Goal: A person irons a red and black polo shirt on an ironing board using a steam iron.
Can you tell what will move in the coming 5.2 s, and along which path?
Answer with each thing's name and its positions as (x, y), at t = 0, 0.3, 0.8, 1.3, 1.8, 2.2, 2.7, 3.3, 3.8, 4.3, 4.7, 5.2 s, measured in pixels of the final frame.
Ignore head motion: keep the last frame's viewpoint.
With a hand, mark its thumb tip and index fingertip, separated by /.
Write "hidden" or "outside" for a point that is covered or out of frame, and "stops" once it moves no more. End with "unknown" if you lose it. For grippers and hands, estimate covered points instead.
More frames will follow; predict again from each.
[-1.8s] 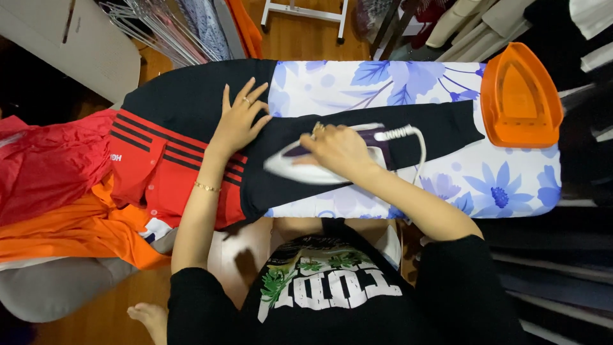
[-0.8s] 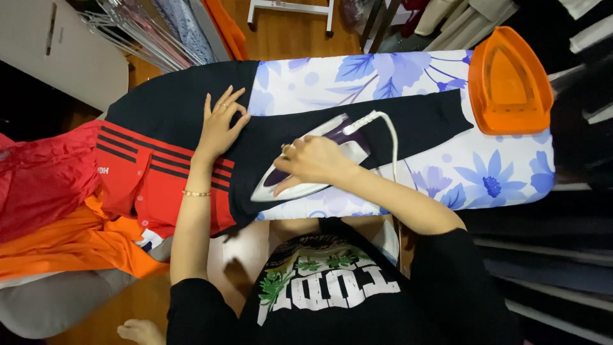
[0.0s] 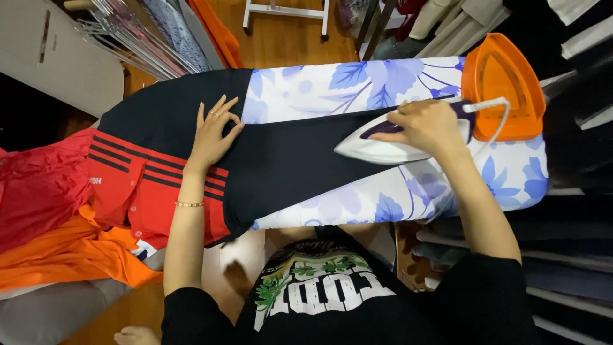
white and purple steam iron: (402, 136) (403, 128) (398, 128) (371, 131) (331, 136) (309, 147) (296, 171) (291, 187) (369, 135) (403, 128) (401, 127) (367, 133)
right hand: (371, 136)/(394, 123) (370, 117)/(400, 111) (363, 113)/(393, 108) (334, 121)/(363, 115) (291, 129)/(317, 119) (274, 155)/(293, 136) (258, 196)/(272, 168) (257, 224)/(263, 194) (337, 142)/(357, 125) (371, 115)/(400, 108) (368, 111)/(398, 107) (330, 125)/(359, 113)

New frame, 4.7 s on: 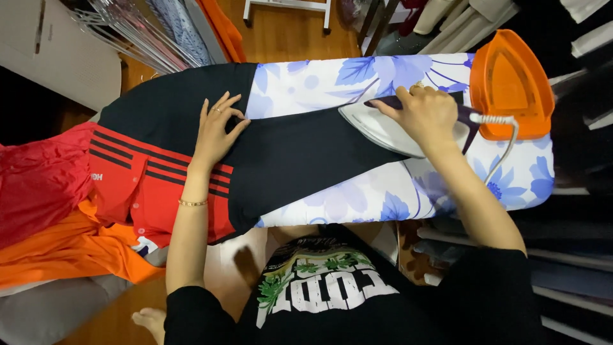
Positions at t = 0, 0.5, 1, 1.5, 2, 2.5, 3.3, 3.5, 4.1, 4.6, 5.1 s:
white and purple steam iron: (408, 126) (374, 131) (333, 135) (312, 137) (302, 158) (312, 180) (423, 123) (463, 101) (584, 97) (568, 89) (556, 89)
left hand: (250, 122)/(243, 121) (251, 123)/(244, 121) (246, 120)/(241, 120) (244, 119)/(242, 119) (245, 118)/(242, 118) (244, 118)/(243, 118) (244, 118)/(243, 118) (243, 118)/(244, 120) (245, 118)/(245, 116) (243, 117)/(244, 116) (241, 137)/(241, 122)
right hand: (375, 109)/(406, 105) (337, 123)/(366, 111) (295, 135)/(322, 117) (271, 135)/(298, 117) (264, 172)/(279, 148) (283, 211)/(290, 182) (397, 97)/(429, 94) (489, 81)/(499, 78) outside (585, 119)/(611, 110) (590, 110)/(610, 98)

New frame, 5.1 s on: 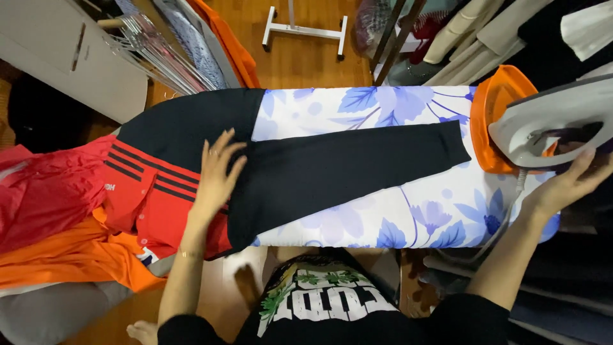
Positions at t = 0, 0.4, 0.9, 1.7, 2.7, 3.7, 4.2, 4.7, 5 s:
red and black polo shirt: (172, 165) (172, 165) (173, 167) (242, 174) (263, 175) (322, 140) stops
left hand: (243, 159)/(244, 146) (272, 243)/(238, 200) (248, 245)/(245, 219) (327, 233)/(348, 219) (167, 185)/(144, 175) (220, 114)/(211, 104) (130, 328)/(131, 336) (130, 333)/(142, 324) (128, 335)/(133, 333)
right hand: (589, 152)/(610, 141) (579, 184)/(604, 191) (411, 180)/(397, 168) (570, 245)/(553, 226) (347, 183)/(362, 155) (410, 98)/(414, 77) (403, 167)/(401, 145) (425, 175)/(424, 157) (413, 179)/(409, 162)

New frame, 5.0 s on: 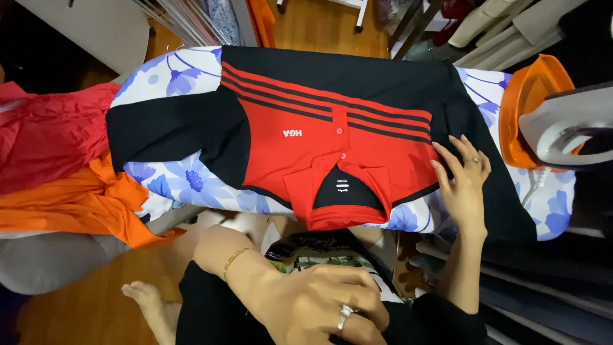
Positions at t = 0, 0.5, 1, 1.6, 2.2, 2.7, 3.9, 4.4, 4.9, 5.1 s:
white and purple steam iron: (570, 127) (570, 127) (570, 127) (570, 127) (570, 127) (570, 127) (570, 127) (570, 127) (587, 129) (592, 127)
red and black polo shirt: (340, 116) (340, 116) (343, 118) (334, 133) stops
left hand: (125, 289)/(128, 287) (300, 231)/(300, 180) (238, 184)/(257, 178) (225, 211)/(240, 195) (219, 143)/(205, 123) (228, 158)/(196, 126) (167, 147)/(170, 127) (193, 159)/(188, 145) (331, 230)/(338, 188) (360, 235)/(368, 199)
right hand: (435, 164)/(434, 146) (414, 185)/(419, 161) (403, 205)/(397, 199) (397, 229)/(392, 218) (443, 148)/(458, 125) (448, 174)/(475, 137) (490, 195)/(486, 185) (469, 203)/(464, 187) (607, 152)/outside outside

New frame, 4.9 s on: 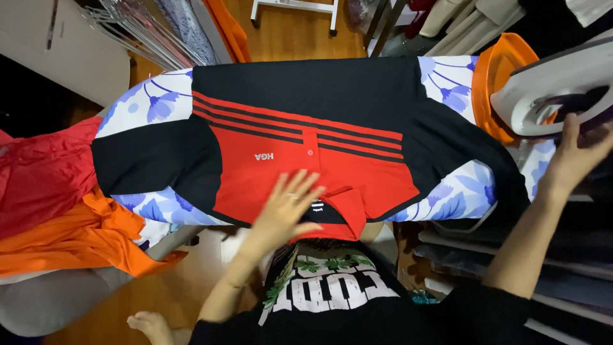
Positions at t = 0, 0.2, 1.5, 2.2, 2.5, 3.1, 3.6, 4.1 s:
white and purple steam iron: (554, 96) (560, 94) (389, 128) (398, 149) (391, 147) (389, 127) (382, 124) (383, 66)
left hand: (323, 229)/(322, 186) (351, 229)/(353, 193) (343, 222)/(347, 208) (337, 224)/(338, 223) (335, 224)/(338, 224) (335, 218)/(340, 221) (346, 220)/(349, 211) (346, 224)/(355, 204)
right hand: (575, 115)/(599, 110) (596, 107)/(604, 100) (372, 117)/(389, 103) (384, 174)/(392, 151) (369, 152)/(389, 135) (363, 112)/(392, 103) (356, 115)/(381, 98) (356, 52)/(386, 33)

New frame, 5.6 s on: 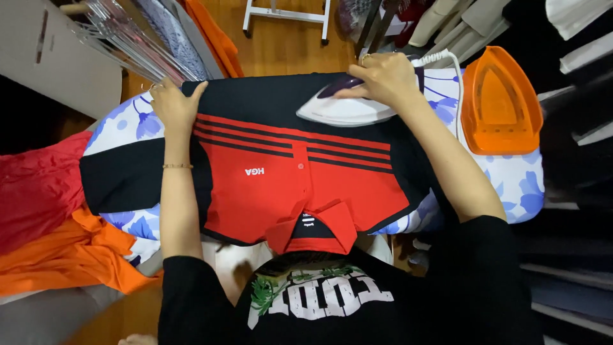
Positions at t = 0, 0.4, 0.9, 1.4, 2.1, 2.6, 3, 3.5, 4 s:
white and purple steam iron: (356, 102) (357, 98) (332, 94) (299, 98) (262, 88) (246, 91) (256, 91) (306, 95) (370, 76)
left hand: (204, 82)/(176, 88) (185, 79)/(178, 100) (184, 85)/(187, 95) (187, 83)/(182, 90) (182, 87)/(177, 90) (182, 87)/(177, 88) (179, 81)/(176, 82) (187, 86)/(189, 77) (179, 87)/(188, 78)
right hand: (333, 97)/(366, 79) (335, 93)/(363, 72) (309, 86)/(335, 66) (271, 93)/(296, 72) (224, 80)/(248, 61) (207, 90)/(228, 67) (218, 86)/(240, 67) (280, 94)/(299, 68) (350, 68)/(376, 49)

